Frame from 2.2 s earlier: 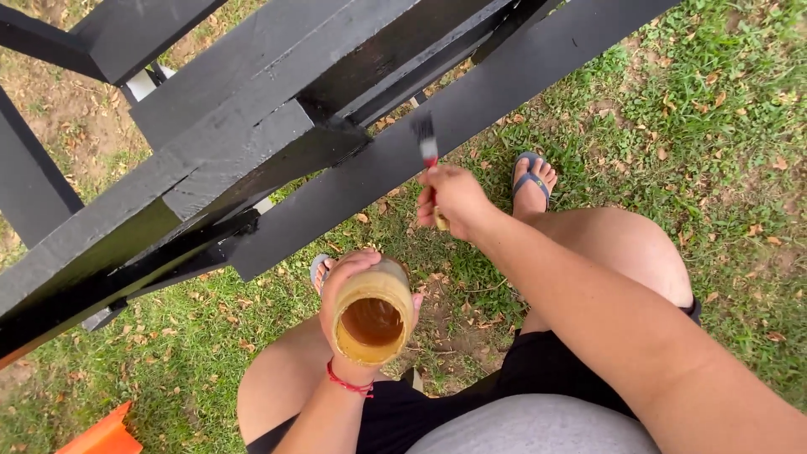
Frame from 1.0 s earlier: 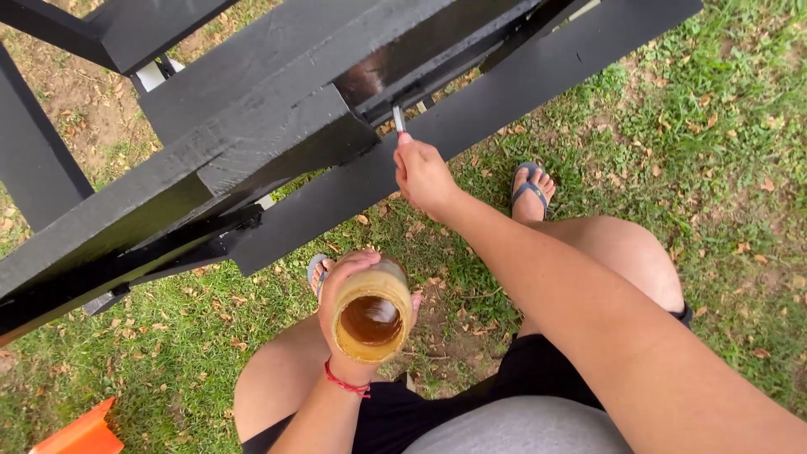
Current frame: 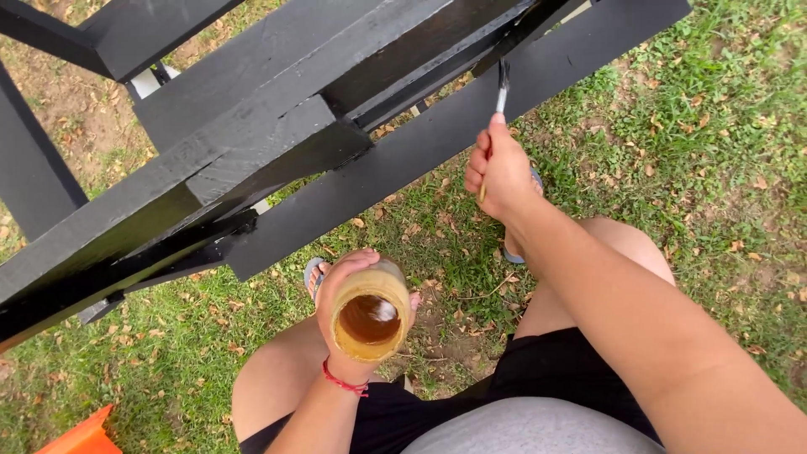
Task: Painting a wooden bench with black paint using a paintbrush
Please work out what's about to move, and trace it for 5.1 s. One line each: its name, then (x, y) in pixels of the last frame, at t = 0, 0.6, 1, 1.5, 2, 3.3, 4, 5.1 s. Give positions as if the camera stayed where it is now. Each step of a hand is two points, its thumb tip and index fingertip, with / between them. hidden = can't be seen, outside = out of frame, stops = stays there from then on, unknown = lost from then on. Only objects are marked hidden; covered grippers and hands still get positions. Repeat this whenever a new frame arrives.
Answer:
red-handled paintbrush: (499, 119) (509, 91) (487, 90) (404, 149) (434, 151) (400, 139) (407, 136) (393, 157)
open jar of amber varnish: (371, 310) (368, 311) (365, 314) (360, 320) (363, 322) (389, 290) (397, 283) (370, 314)
left hand: (416, 299)/(367, 265) (413, 303)/(368, 262) (408, 308)/(362, 267) (405, 312)/(357, 271) (404, 314)/(356, 273) (434, 280)/(392, 242) (436, 275)/(399, 236) (415, 307)/(370, 265)
right hand: (501, 119)/(483, 147) (513, 93)/(477, 113) (491, 90)/(463, 122) (402, 150)/(399, 181) (441, 158)/(448, 165) (404, 142)/(417, 165) (409, 140)/(418, 161) (396, 160)/(411, 176)

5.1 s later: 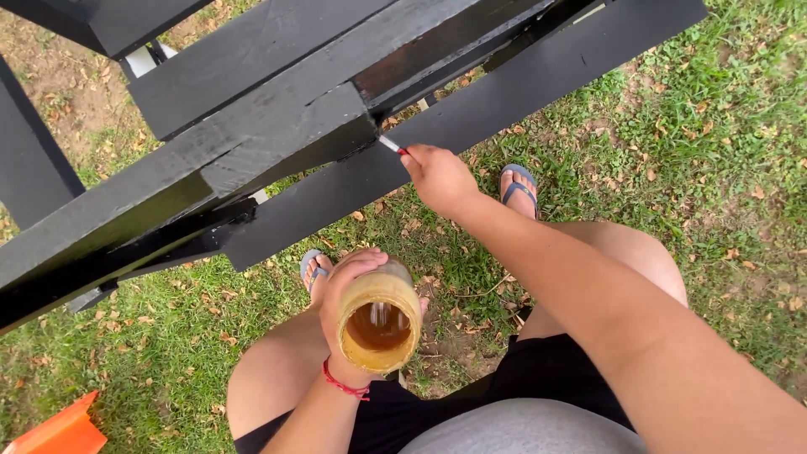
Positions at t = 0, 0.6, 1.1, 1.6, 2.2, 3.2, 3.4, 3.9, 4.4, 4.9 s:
red-handled paintbrush: (402, 153) (510, 91) (449, 142) (411, 165) (463, 144) (433, 112) (465, 98) (443, 112) (419, 128) (413, 143)
open jar of amber varnish: (378, 315) (376, 316) (384, 307) (382, 306) (389, 301) (388, 307) (386, 304) (389, 304) (388, 308) (386, 312)
left hand: (424, 309)/(380, 265) (424, 306)/(379, 263) (431, 301)/(388, 260) (432, 298)/(388, 257) (439, 294)/(394, 251) (438, 299)/(395, 256) (437, 298)/(392, 255) stops
right hand: (405, 156)/(420, 173) (510, 98)/(490, 107) (448, 146)/(442, 153) (416, 169)/(419, 184) (473, 156)/(460, 166) (439, 117)/(449, 136) (471, 104)/(464, 121) (444, 116)/(432, 134) (420, 133)/(420, 154) (418, 148)/(424, 165)

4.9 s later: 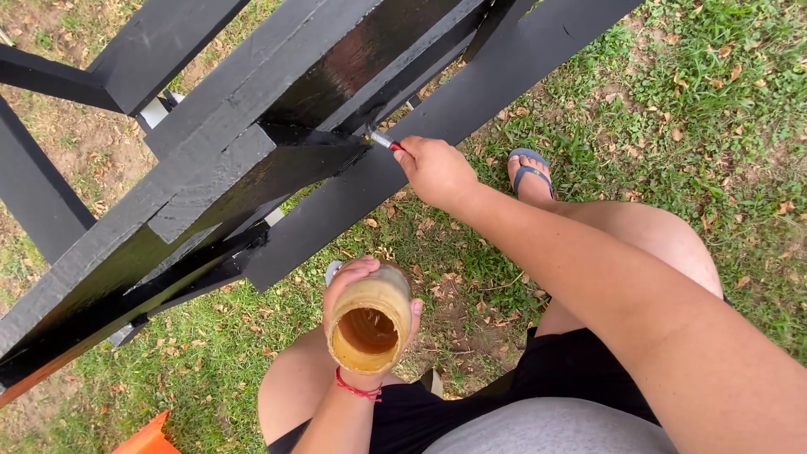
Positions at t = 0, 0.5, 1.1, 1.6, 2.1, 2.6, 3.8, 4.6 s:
red-handled paintbrush: (395, 148) (418, 131) (433, 139) (382, 169) (447, 122) (388, 165) (381, 149) (403, 160)
open jar of amber varnish: (369, 319) (369, 323) (380, 317) (387, 299) (393, 297) (388, 291) (404, 282) (400, 281)
left hand: (418, 303)/(369, 269) (418, 305)/(368, 272) (429, 303)/(376, 275) (444, 278)/(389, 255) (449, 278)/(396, 251) (437, 279)/(382, 249) (447, 272)/(400, 244) (444, 270)/(396, 238)
right hand: (400, 151)/(409, 167) (417, 141)/(422, 159) (438, 145)/(421, 148) (390, 173)/(381, 176) (455, 129)/(438, 127) (394, 169)/(393, 183) (387, 145)/(383, 169) (411, 159)/(417, 183)

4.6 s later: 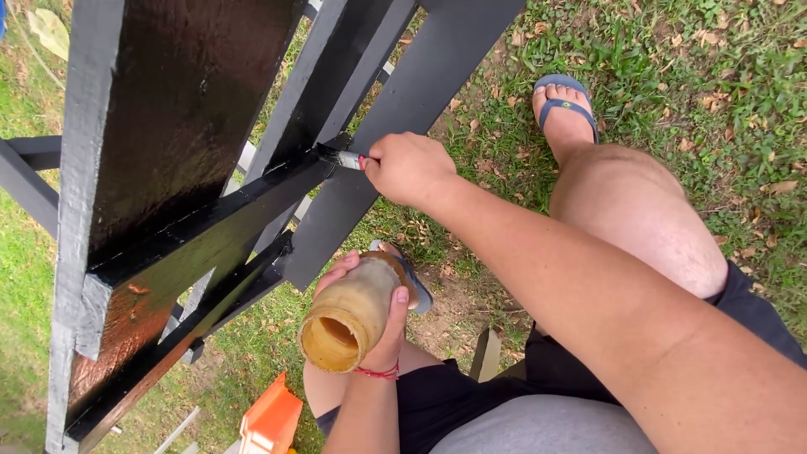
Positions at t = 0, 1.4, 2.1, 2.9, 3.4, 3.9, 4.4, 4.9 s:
red-handled paintbrush: (362, 163) (375, 132) (436, 58) (387, 91) (436, 82) (397, 73) (385, 104) (398, 81)
open jar of amber varnish: (351, 313) (352, 312) (350, 317) (357, 320) (354, 319) (356, 317) (375, 307) (376, 310)
left hand: (399, 291)/(343, 267) (403, 289)/(344, 267) (403, 294)/(343, 273) (409, 295)/(347, 276) (404, 295)/(346, 276) (409, 297)/(350, 274) (427, 289)/(370, 266) (429, 292)/(369, 266)
right hand: (370, 159)/(384, 183) (381, 137)/(379, 147) (444, 63)/(422, 79) (394, 92)/(410, 121) (437, 93)/(424, 96) (404, 82)/(385, 77) (394, 113)/(381, 115) (414, 89)/(397, 110)

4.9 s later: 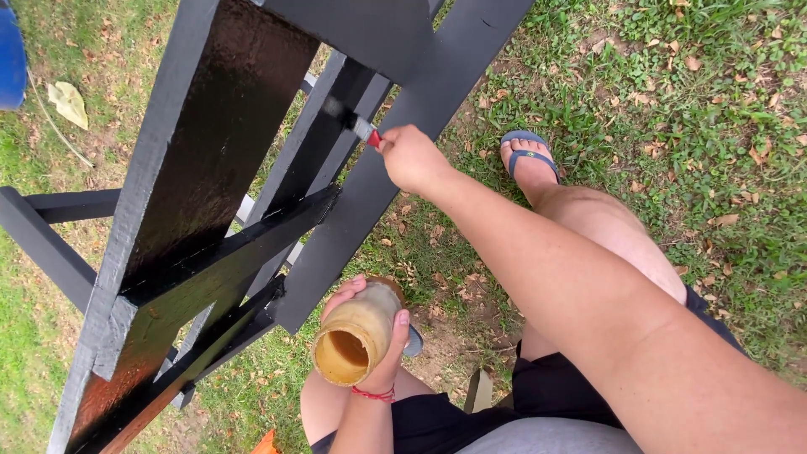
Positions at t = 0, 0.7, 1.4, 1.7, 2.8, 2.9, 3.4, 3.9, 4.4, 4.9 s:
red-handled paintbrush: (375, 139) (394, 142) (371, 166) (385, 123) (394, 160) (398, 143) (389, 120) (411, 165) (391, 111) (396, 108)
open jar of amber varnish: (357, 332) (351, 334) (360, 325) (358, 328) (354, 330) (354, 333) (338, 345) (340, 353) (352, 347) (343, 350)
left hand: (404, 314)/(351, 293) (400, 313)/(348, 292) (406, 307)/(354, 285) (406, 309)/(353, 289) (402, 311)/(349, 289) (403, 312)/(349, 289) (388, 324)/(333, 301) (383, 333)/(336, 304) (384, 331)/(336, 305) (378, 335)/(330, 307)
right hand: (388, 145)/(375, 161) (401, 156)/(390, 144) (388, 173)/(370, 176) (398, 138)/(385, 144) (397, 167)/(391, 186) (403, 155)/(393, 153) (393, 136)/(374, 123) (415, 175)/(404, 184) (398, 120)/(388, 132) (402, 117)/(391, 132)

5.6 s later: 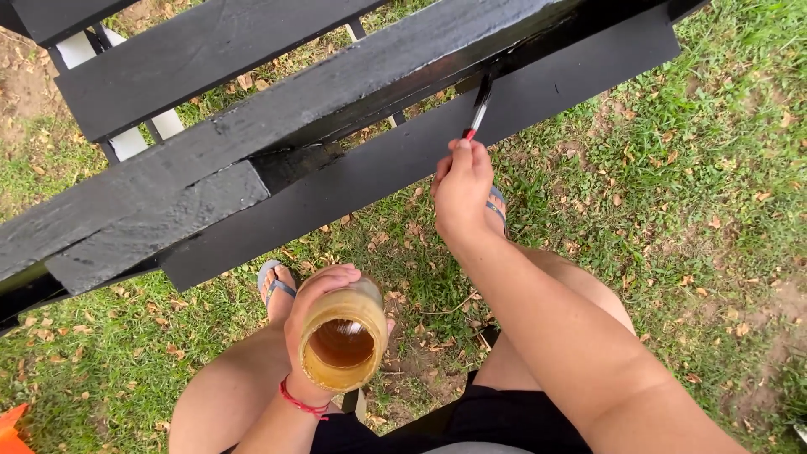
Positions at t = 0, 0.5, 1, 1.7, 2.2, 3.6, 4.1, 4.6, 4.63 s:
red-handled paintbrush: (469, 134) (437, 124) (381, 176) (469, 122) (369, 173) (360, 168) (377, 173) (372, 165) (374, 166)
open jar of amber varnish: (343, 335) (335, 349) (338, 349) (337, 349) (336, 354) (334, 363) (394, 440) (440, 437) (440, 436)
left hand: (391, 330)/(349, 280) (383, 340)/(341, 293) (386, 342)/(345, 293) (389, 342)/(346, 294) (383, 345)/(341, 299) (392, 345)/(347, 302) (444, 412)/(392, 372) (485, 410)/(426, 369) (486, 409)/(428, 368)
right hand: (465, 146)/(450, 148) (433, 133)/(418, 133) (388, 186)/(383, 175) (472, 131)/(452, 131) (373, 183)/(365, 186) (365, 177)/(358, 170) (404, 199)/(387, 192) (382, 173)/(378, 193) (383, 176)/(377, 193)

